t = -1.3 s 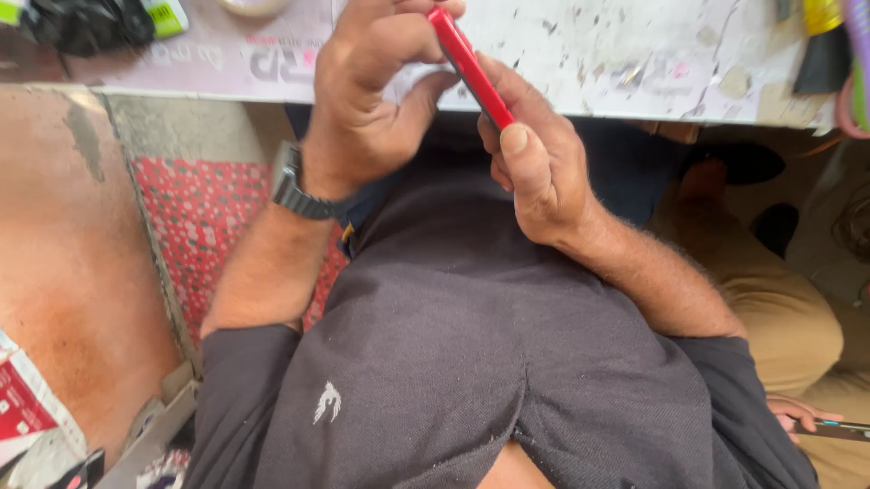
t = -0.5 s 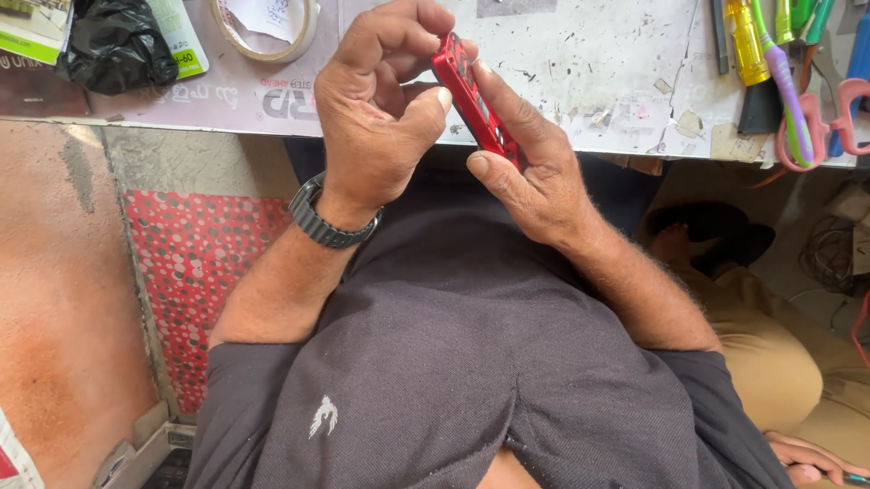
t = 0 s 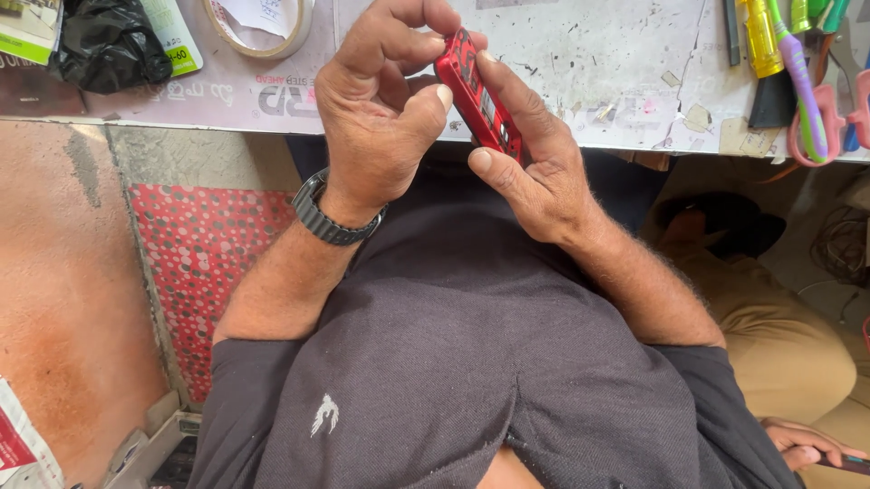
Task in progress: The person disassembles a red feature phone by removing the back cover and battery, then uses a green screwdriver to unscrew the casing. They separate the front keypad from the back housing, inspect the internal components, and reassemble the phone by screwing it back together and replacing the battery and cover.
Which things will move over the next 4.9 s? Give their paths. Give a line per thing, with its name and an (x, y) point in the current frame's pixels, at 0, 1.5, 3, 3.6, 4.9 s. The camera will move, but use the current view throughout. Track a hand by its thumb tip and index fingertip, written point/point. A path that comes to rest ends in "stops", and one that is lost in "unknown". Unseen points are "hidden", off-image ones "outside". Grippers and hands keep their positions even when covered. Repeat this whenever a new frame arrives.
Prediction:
red feature phone body: (480, 99) (478, 70) (476, 85) (493, 96) (476, 83)
left hand: (439, 86)/(439, 55) (447, 64)/(436, 13) (463, 113)/(471, 47) (476, 124)/(470, 43) (479, 149)/(425, 59)
right hand: (474, 163)/(488, 72) (473, 131)/(489, 37) (483, 147)/(501, 55) (504, 134)/(486, 77) (480, 149)/(522, 55)

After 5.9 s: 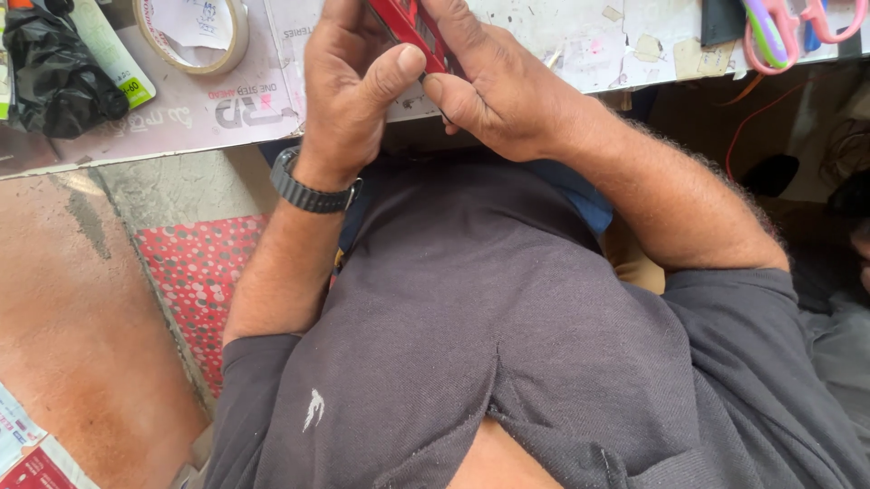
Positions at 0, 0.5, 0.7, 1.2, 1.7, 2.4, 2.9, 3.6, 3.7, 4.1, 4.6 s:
red feature phone body: (412, 23) (423, 68) (432, 76) (445, 29) (392, 67) (419, 69) (453, 71) (448, 69) (451, 69) (461, 83) (431, 84)
black front keypad housing: hidden hidden hidden hidden (408, 61) (437, 72) (468, 78) (466, 80) (466, 77) (479, 107) (461, 116)
left hand: (414, 54)/outside (425, 108)/(401, 18) (427, 121)/(402, 33) (425, 94)/outside (417, 130)/(405, 55) (439, 112)/(423, 19) (473, 131)/(464, 37) (480, 140)/(464, 55) (481, 141)/(465, 56) (479, 132)/(474, 69) (390, 129)/(446, 28)
right hand: (430, 84)/outside (446, 109)/(421, 13) (451, 112)/(432, 33) (444, 90)/outside (434, 90)/(432, 15) (442, 96)/(440, 33) (476, 113)/(473, 13) (465, 109)/(458, 14) (475, 94)/(458, 7) (487, 107)/(452, 17) (501, 139)/(443, 92)

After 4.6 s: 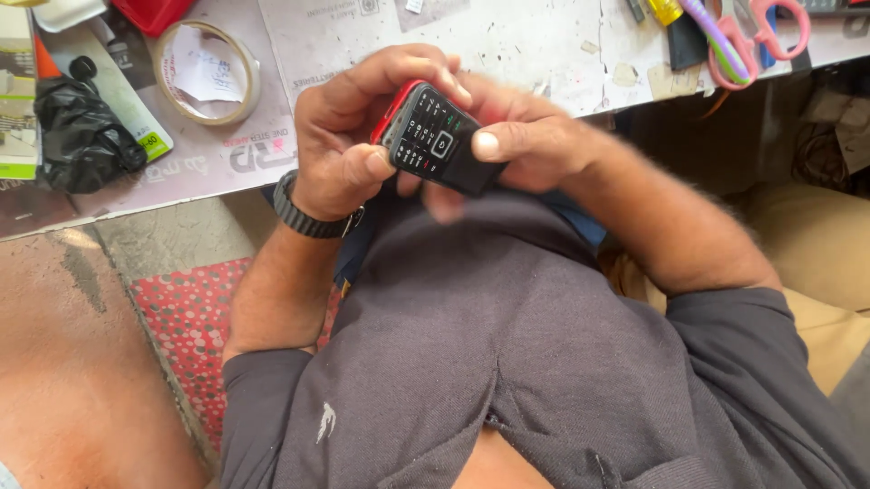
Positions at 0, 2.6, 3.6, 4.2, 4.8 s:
red feature phone body: (415, 115) outside (444, 29) (427, 25) (423, 28)
black front keypad housing: (443, 141) (443, 12) (435, 38) hidden hidden
left hand: (382, 157)/(425, 68) (437, 13)/outside (429, 40)/outside outside (378, 19)/outside
right hand: (479, 160)/(425, 120) (467, 15)/outside (450, 27)/outside (430, 36)/(402, 17) (421, 47)/(399, 0)

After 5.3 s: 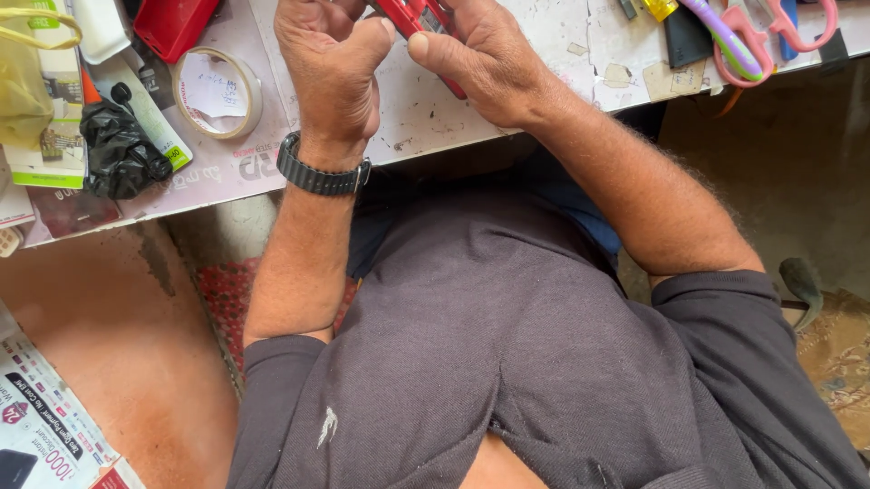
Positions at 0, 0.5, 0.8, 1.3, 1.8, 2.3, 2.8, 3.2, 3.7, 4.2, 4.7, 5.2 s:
red feature phone body: (421, 27) (429, 37) (442, 44) (430, 26) (432, 10) (439, 27) (453, 17) (458, 14) (433, 4) (403, 17) (401, 21) (402, 48)
black front keypad housing: hidden hidden hidden hidden (411, 16) (425, 37) (442, 30) (445, 30) (426, 26) (404, 21) (379, 16) (388, 58)
left hand: (384, 26)/outside (389, 22)/outside (399, 17)/(391, 29) (414, 27)/outside (442, 47)/outside (453, 68)/outside (469, 85)/outside (474, 80)/outside (468, 70)/outside (416, 43)/outside (409, 47)/outside (426, 82)/(363, 3)
right hand: (414, 47)/(404, 4) (431, 30)/(423, 45) (448, 19)/(431, 54) (436, 14)/outside (441, 4)/outside (449, 2)/outside outside outside (418, 59)/outside (415, 60)/outside (410, 61)/outside (423, 57)/outside

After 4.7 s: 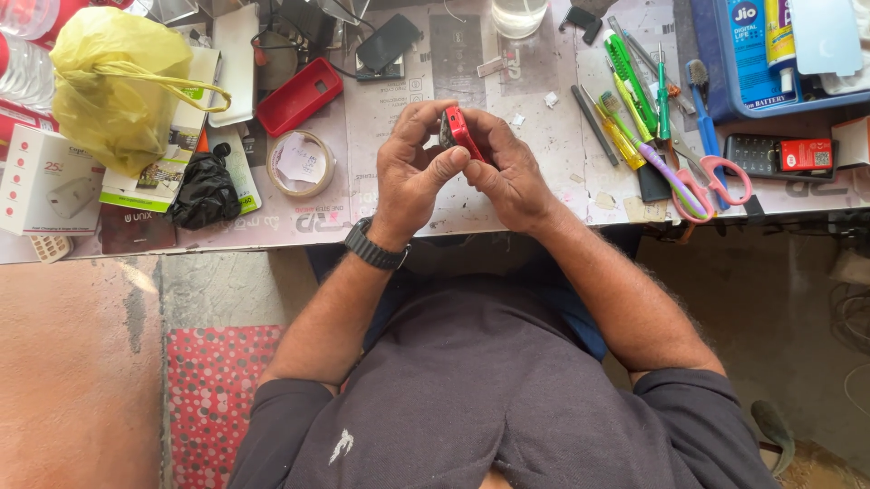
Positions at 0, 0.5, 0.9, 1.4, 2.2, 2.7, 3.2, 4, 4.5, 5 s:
red feature phone body: (462, 139) (460, 155) (474, 165) (487, 178) (511, 175) (479, 172) (495, 181) (494, 179) (502, 176) (500, 175)
black front keypad housing: (447, 133) (448, 160) hidden hidden (499, 177) (470, 172) (480, 189) (482, 181) stops
left hand: (466, 155)/(457, 106) (473, 180)/(446, 121) (495, 201)/(474, 151) (498, 215)/(484, 169) (463, 186)/(468, 140) (484, 207)/(459, 123) (481, 223)/(474, 142) (489, 175)/(479, 120) (486, 165)/(487, 119) (486, 159)/(485, 118)
right hand: (463, 164)/(459, 114) (475, 163)/(464, 126) (465, 182)/(454, 136) (475, 196)/(460, 148) (485, 223)/(501, 134) (474, 238)/(492, 138) (489, 235)/(490, 142) (486, 209)/(497, 123) (487, 186)/(490, 122) (498, 192)/(489, 122)

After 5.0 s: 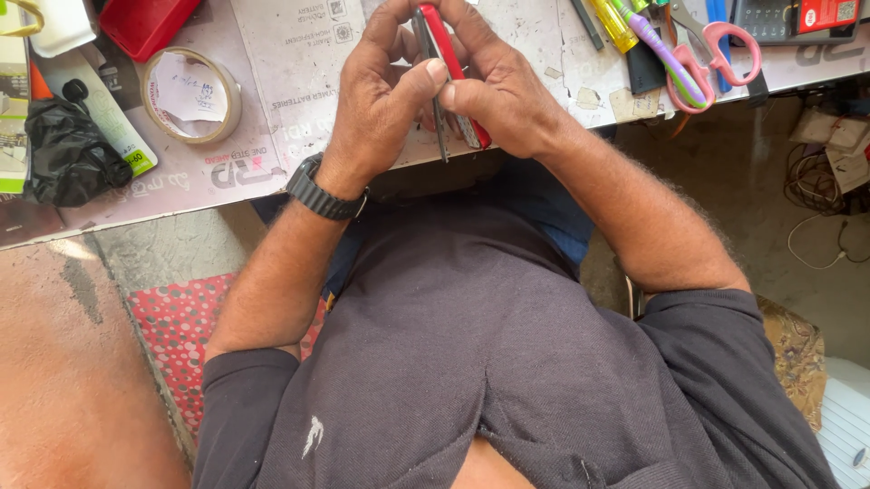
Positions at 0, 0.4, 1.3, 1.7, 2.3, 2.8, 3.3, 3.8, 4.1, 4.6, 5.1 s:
black front keypad housing: (434, 87) (428, 94) (420, 90) (420, 95) (418, 102) (416, 97) (408, 96) stops
left hand: (434, 57)/outside (415, 38)/(435, 5) (410, 27)/outside (406, 35)/(436, 15) (400, 37)/(433, 60) (400, 33)/(419, 67) (395, 24)/(405, 67) (400, 22)/(407, 57) (400, 24)/(411, 52) (400, 19)/(425, 40) (399, 21)/(427, 45)
right hand: (455, 100)/outside (444, 91)/(428, 1) (445, 82)/outside (440, 83)/(424, 10) (442, 88)/(427, 25) (451, 76)/(429, 66) (448, 65)/(438, 77) (451, 59)/(441, 77) (454, 61)/(444, 83) (451, 59)/(412, 35) (451, 61)/(413, 34)

